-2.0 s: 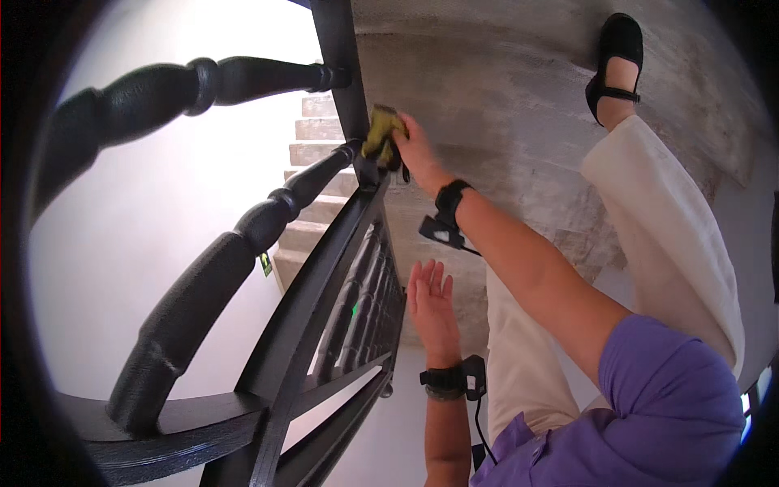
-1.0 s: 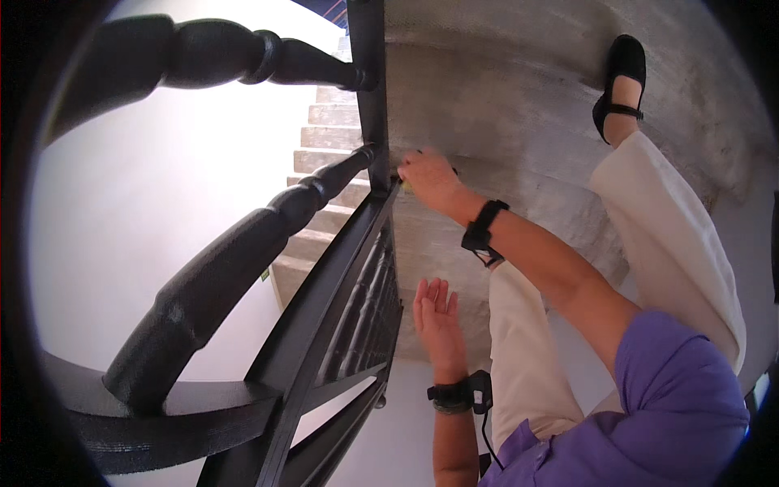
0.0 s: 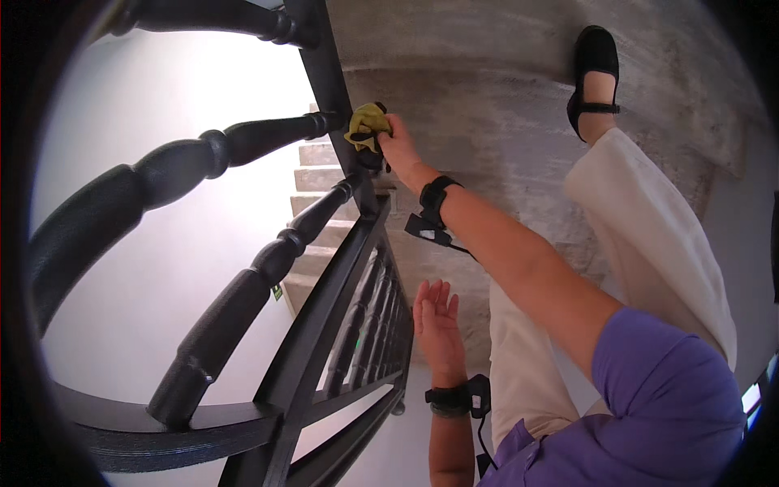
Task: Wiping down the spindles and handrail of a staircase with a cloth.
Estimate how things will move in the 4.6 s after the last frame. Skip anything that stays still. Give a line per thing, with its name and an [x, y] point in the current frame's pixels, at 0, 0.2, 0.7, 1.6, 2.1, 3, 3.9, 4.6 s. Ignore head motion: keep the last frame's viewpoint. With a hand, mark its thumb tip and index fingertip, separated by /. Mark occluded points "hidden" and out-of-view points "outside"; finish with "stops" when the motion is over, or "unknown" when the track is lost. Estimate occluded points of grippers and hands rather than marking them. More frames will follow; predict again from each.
yellow and gray cleaning cloth: [368, 130] [372, 191] [374, 188] [345, 409] [133, 399] hidden hidden hidden
left hand: [425, 301]/[425, 283] [417, 306]/[417, 288] [409, 330]/[408, 311] [387, 429]/[364, 397] outside [108, 377]/[75, 345] [133, 341]/[97, 341] unknown
right hand: [375, 134]/[375, 120] [378, 188]/[375, 176] [389, 181]/[384, 174] [352, 426]/[333, 373] [154, 404]/[129, 394] unknown

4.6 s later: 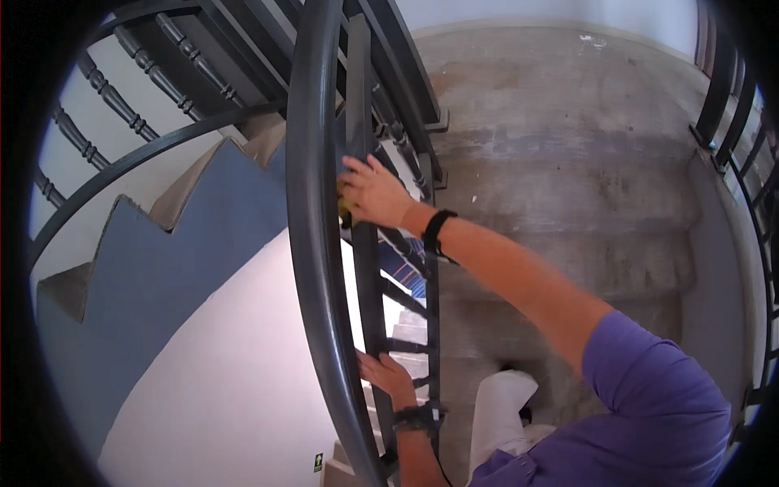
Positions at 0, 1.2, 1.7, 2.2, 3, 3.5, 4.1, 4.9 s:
yellow and gray cleaning cloth: [346, 207] hidden hidden [400, 75] [468, 121] [466, 138] [428, 99] [457, 116]
left hand: [382, 355]/[355, 351] [382, 325]/[364, 328] [382, 325]/[366, 325] [374, 331]/[350, 325] [432, 150]/[412, 121] [440, 139]/[432, 122] [407, 90]/[404, 89] [430, 117]/[425, 113]
right hand: [352, 210]/[345, 194] [347, 33]/[348, 31] [357, 42]/[361, 27] [397, 59]/[393, 70] [469, 103]/[455, 106] [456, 120]/[445, 129] [445, 95]/[432, 104] [451, 97]/[442, 98]

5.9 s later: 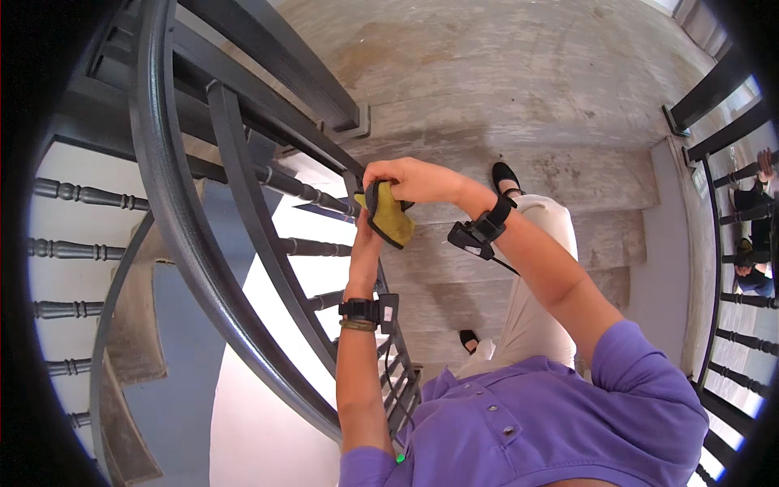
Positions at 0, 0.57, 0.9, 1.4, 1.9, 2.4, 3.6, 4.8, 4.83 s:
yellow and gray cleaning cloth: [387, 213] [374, 216] [349, 219] [249, 230] [241, 81] [249, 73] [238, 61] [171, 16] outside
left hand: [379, 220]/[377, 207] [340, 222]/[343, 209] [331, 222]/[339, 209] [299, 281]/[269, 284] [309, 272]/[276, 270] [310, 276]/[276, 274] [312, 270]/[279, 273] [321, 271]/[297, 276] [322, 273]/[299, 277]
right hand: [388, 192]/[369, 189] [415, 199]/[379, 165] [359, 214]/[328, 192] [272, 253]/[250, 251] [227, 101]/[215, 97] [214, 101]/[213, 96] [228, 94]/[219, 83] [151, 40]/[156, 27] [150, 31]/[155, 18]

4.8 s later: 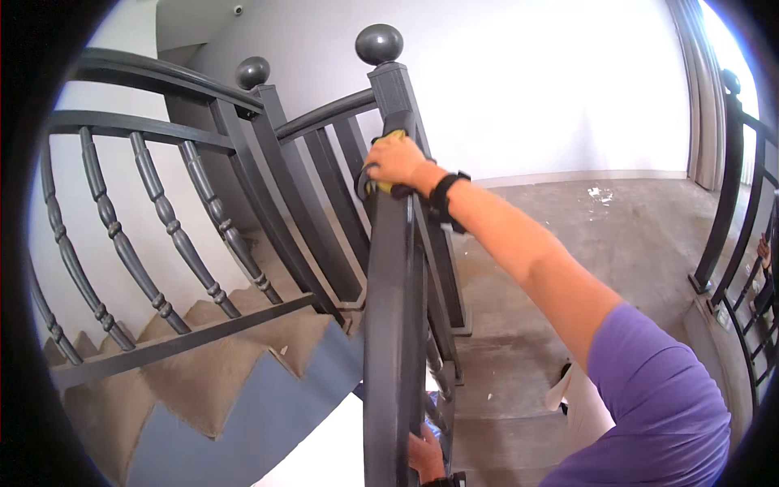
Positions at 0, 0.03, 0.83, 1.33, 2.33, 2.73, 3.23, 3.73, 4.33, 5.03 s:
yellow and gray cleaning cloth: [387, 170] [393, 156] [388, 134] [367, 240] [444, 332] [445, 362] [443, 368] [443, 392] [445, 379] [450, 402]
left hand: [425, 425]/[397, 425] [425, 427]/[398, 427] [435, 428]/[408, 428] [417, 424]/[387, 421] [414, 427]/[382, 417] [413, 429]/[379, 421] [406, 439]/[379, 425] [404, 437]/[381, 424] [406, 435]/[378, 424] [404, 433]/[374, 426]
right hand: [369, 177]/[369, 168] [367, 168]/[368, 159] [371, 140]/[371, 130] [357, 277]/[360, 264] [445, 327]/[450, 318] [447, 371]/[445, 363] [447, 377]/[444, 365] [445, 391]/[440, 388] [453, 388]/[447, 382] [453, 410]/[452, 400]

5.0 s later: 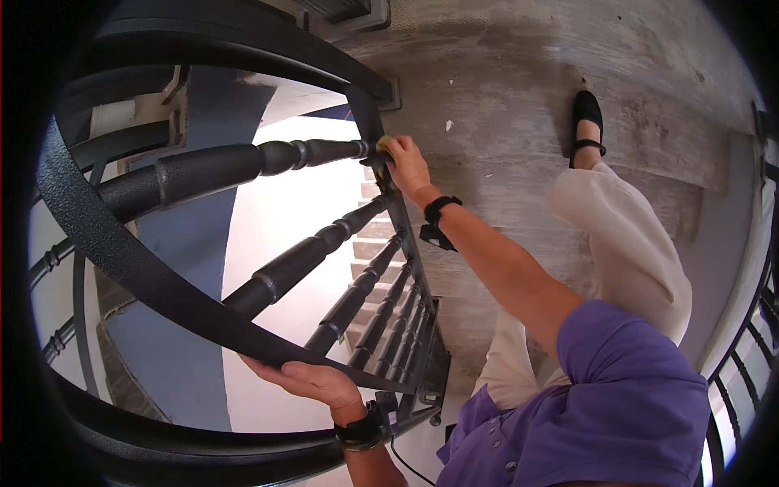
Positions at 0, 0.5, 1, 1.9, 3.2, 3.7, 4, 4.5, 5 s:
yellow and gray cleaning cloth: [382, 153] [373, 167] [375, 177] [387, 182] [349, 226] [308, 244] [243, 268] [378, 201] [398, 199]
left hand: [279, 368]/[241, 349] [278, 370]/[242, 353] [279, 372]/[244, 350] [275, 379]/[238, 360] [276, 370]/[243, 359] [275, 368]/[242, 357] [267, 374]/[240, 361] [270, 379]/[241, 369] [272, 365]/[241, 357]
right hand: [390, 166]/[385, 150] [376, 182]/[360, 165] [385, 183]/[372, 170] [382, 185]/[377, 180] [359, 232]/[352, 213] [309, 271]/[298, 252] [282, 294]/[278, 283] [371, 222]/[368, 215] [387, 195]/[387, 191]

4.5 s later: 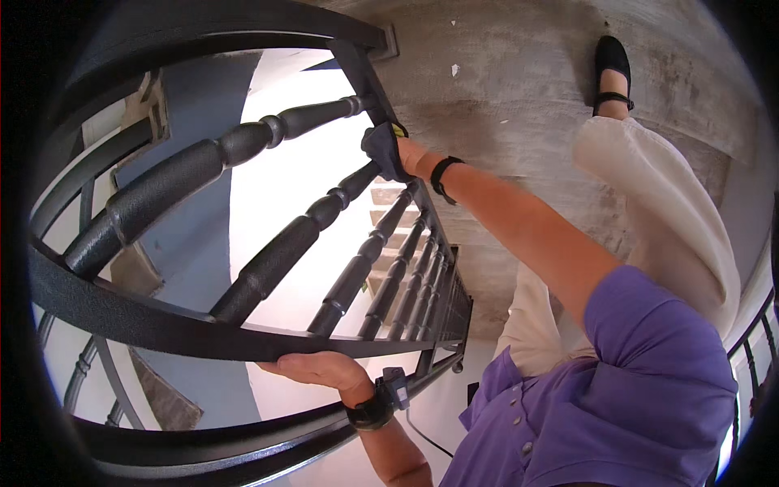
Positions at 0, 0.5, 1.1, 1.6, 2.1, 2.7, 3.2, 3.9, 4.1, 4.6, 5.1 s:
yellow and gray cleaning cloth: [385, 150] [406, 148] [321, 116] [203, 159] [373, 108] [418, 173] [343, 73] [374, 73] [300, 32] hidden [294, 20]
left hand: [273, 367]/[248, 353] [273, 354]/[246, 342] [278, 357]/[248, 340] [274, 353]/[250, 341] [275, 352]/[250, 342] [274, 357]/[250, 340] [276, 355]/[251, 341] [282, 341]/[252, 331] [288, 335]/[254, 326] [291, 321]/[251, 315] [284, 342]/[253, 329]
right hand: [378, 173]/[374, 166] [393, 145]/[392, 140] [276, 144]/[277, 125] [165, 217]/[164, 188] [347, 109]/[348, 104] [400, 193]/[402, 191] [306, 82]/[301, 73] [344, 68]/[345, 53] [248, 76]/[231, 64] unknown

